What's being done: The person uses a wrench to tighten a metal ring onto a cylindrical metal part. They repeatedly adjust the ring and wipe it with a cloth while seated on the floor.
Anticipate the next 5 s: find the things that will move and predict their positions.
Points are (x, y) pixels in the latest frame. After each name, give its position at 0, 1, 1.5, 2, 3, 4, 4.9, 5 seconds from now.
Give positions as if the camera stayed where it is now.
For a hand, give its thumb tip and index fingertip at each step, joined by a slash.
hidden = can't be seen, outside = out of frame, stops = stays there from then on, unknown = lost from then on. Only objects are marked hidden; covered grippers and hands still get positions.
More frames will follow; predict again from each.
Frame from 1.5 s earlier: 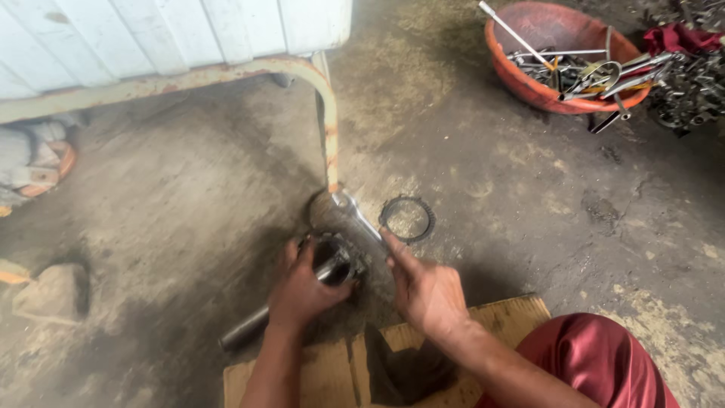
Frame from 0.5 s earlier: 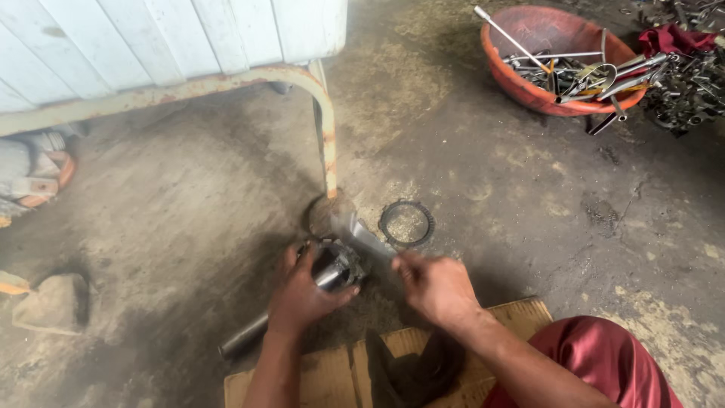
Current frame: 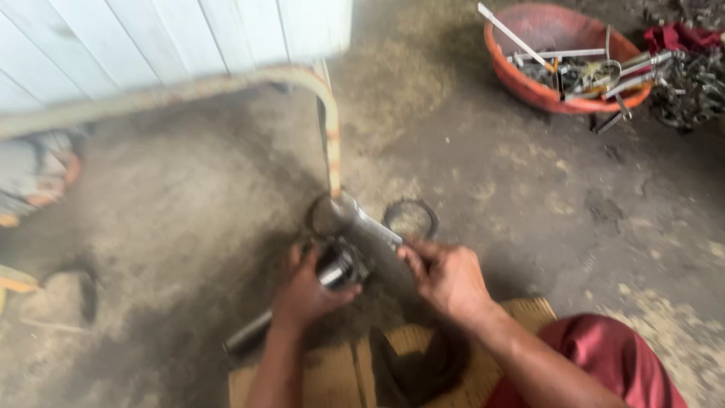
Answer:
silver open-end wrench: (387, 236) (373, 274) (388, 265) (381, 273) (377, 268) (381, 271) (376, 267) (380, 256)
right hand: (399, 252)/(400, 236) (387, 284)/(391, 275) (398, 277)/(397, 269) (406, 289)/(398, 272) (407, 291)/(403, 284) (396, 278)/(394, 262) (401, 283)/(397, 271) (388, 264)/(385, 246)

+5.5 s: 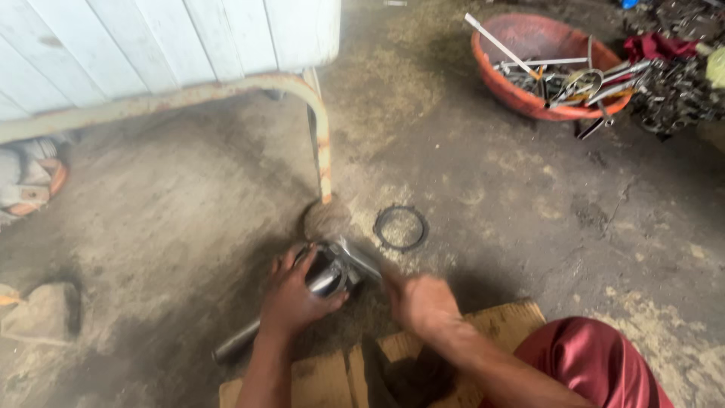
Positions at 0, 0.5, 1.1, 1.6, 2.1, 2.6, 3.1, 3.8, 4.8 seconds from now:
silver open-end wrench: (374, 270) (377, 238) (376, 259) (377, 269) (383, 236) (371, 276) (376, 254) (383, 253) (376, 236)
right hand: (401, 290)/(393, 268) (392, 264)/(380, 242) (384, 265)/(383, 247) (402, 293)/(402, 288) (392, 259)/(391, 245) (392, 284)/(392, 276) (388, 269)/(393, 253) (407, 285)/(398, 260) (390, 272)/(383, 240)

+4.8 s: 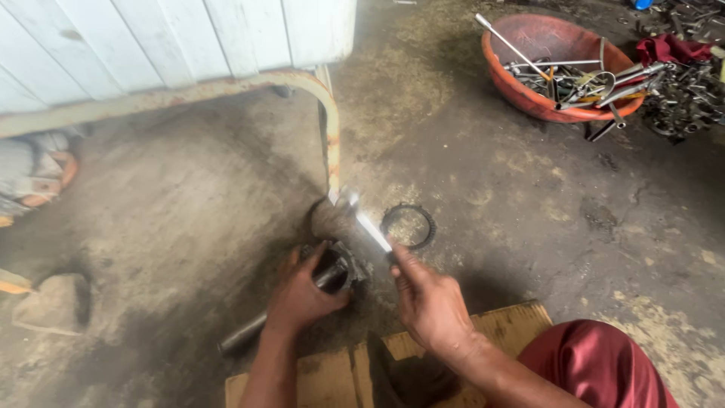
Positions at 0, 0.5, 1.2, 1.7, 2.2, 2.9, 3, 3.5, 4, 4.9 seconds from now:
silver open-end wrench: (379, 238) (376, 281) (377, 275) (375, 239) (376, 277) (386, 271) (393, 232) (384, 253) (376, 244) (376, 247)
right hand: (393, 274)/(387, 242) (395, 295)/(388, 276) (403, 298)/(394, 268) (391, 273)/(381, 235) (406, 299)/(397, 274) (402, 291)/(392, 254) (407, 259)/(403, 228) (407, 273)/(401, 249) (403, 282)/(394, 255) (392, 282)/(389, 243)

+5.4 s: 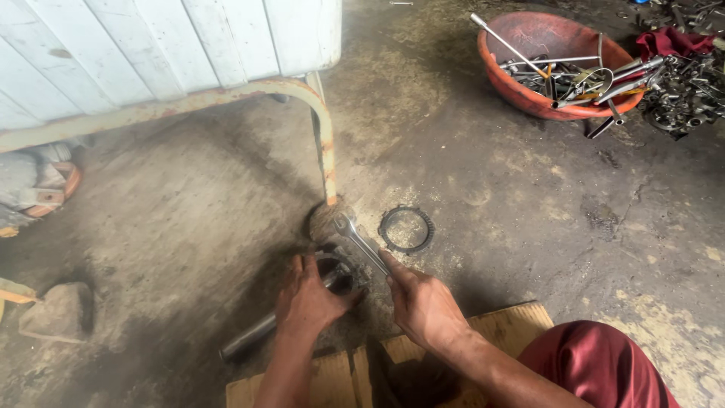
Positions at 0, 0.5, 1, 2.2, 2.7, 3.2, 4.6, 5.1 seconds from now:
silver open-end wrench: (373, 256) (367, 247) (369, 263) (363, 239) (363, 272) (386, 260) (386, 266) (382, 284)
right hand: (398, 283)/(388, 249) (387, 275)/(377, 238) (399, 291)/(382, 260) (377, 282)/(370, 238) (387, 306)/(377, 259) (411, 270)/(407, 259) (414, 287)/(406, 272) (409, 310)/(407, 279)

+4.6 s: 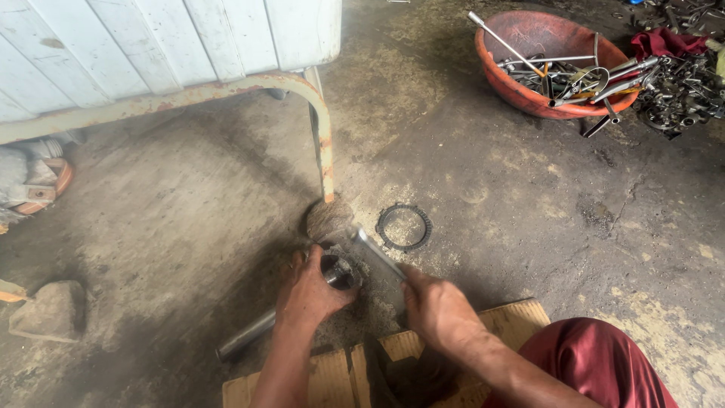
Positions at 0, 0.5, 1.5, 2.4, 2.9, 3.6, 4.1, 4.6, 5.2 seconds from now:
silver open-end wrench: (387, 263) (383, 281) (385, 248) (382, 249) (470, 251) stops
silver toothed metal ring: (336, 274) (336, 274) (339, 273) (341, 272) (367, 292) (381, 289) (379, 310) (394, 307) (371, 304)
dark cloth rag: (412, 375) (412, 375) (412, 375) (412, 375) (414, 357) (396, 256) (466, 254) (396, 257) (408, 286)
left hand: (362, 298)/(313, 246) (358, 297)/(315, 243) (361, 294)/(314, 245) (362, 294)/(318, 248) (339, 285)/(305, 273) (361, 272)/(360, 265) (341, 289)/(356, 286) (357, 285)/(373, 293) (333, 289)/(347, 291)
right hand: (414, 284)/(405, 269) (409, 308)/(406, 277) (391, 286)/(391, 251) (394, 285)/(388, 247) (421, 360)/(415, 333) (394, 262)/(392, 238) (484, 193)/(476, 213) (405, 255)/(411, 256) (398, 270)/(391, 255)

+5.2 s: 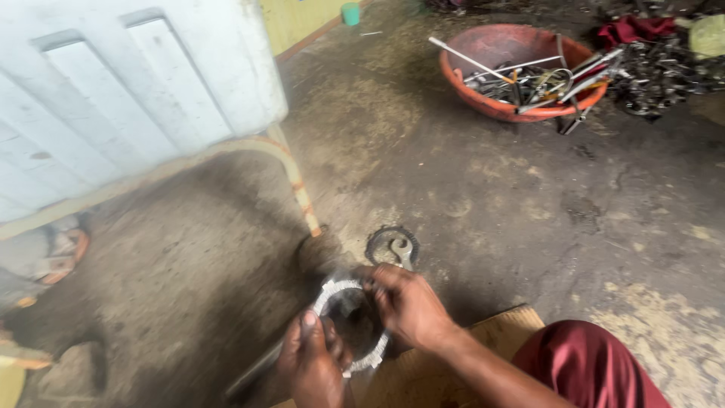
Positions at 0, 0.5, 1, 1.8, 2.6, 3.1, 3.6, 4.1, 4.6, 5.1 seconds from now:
silver open-end wrench: (406, 261) (406, 261) (406, 261) (410, 277) (360, 304) (356, 301) (350, 277) (350, 302) (346, 290) (338, 279)
silver toothed metal ring: (350, 326) (331, 316) (334, 293) (317, 306) (313, 304) (310, 301) (315, 301) (310, 304) (313, 301) (315, 301)
dark cloth rag: (379, 306) (405, 382) stops
left hand: (312, 317)/(326, 316) (283, 311)/(295, 309) (342, 315)/(265, 296) (341, 349)/(288, 277) (339, 346)/(287, 278) (338, 333)/(289, 277) stops
right hand: (370, 291)/(363, 278) (387, 369)/(384, 358) (358, 310)/(354, 322) (417, 297)/(427, 281) (396, 311)/(395, 308) (394, 303)/(395, 302) (385, 293)/(387, 283) (384, 303)/(393, 299) (387, 298)/(388, 291) (376, 294)/(370, 271)

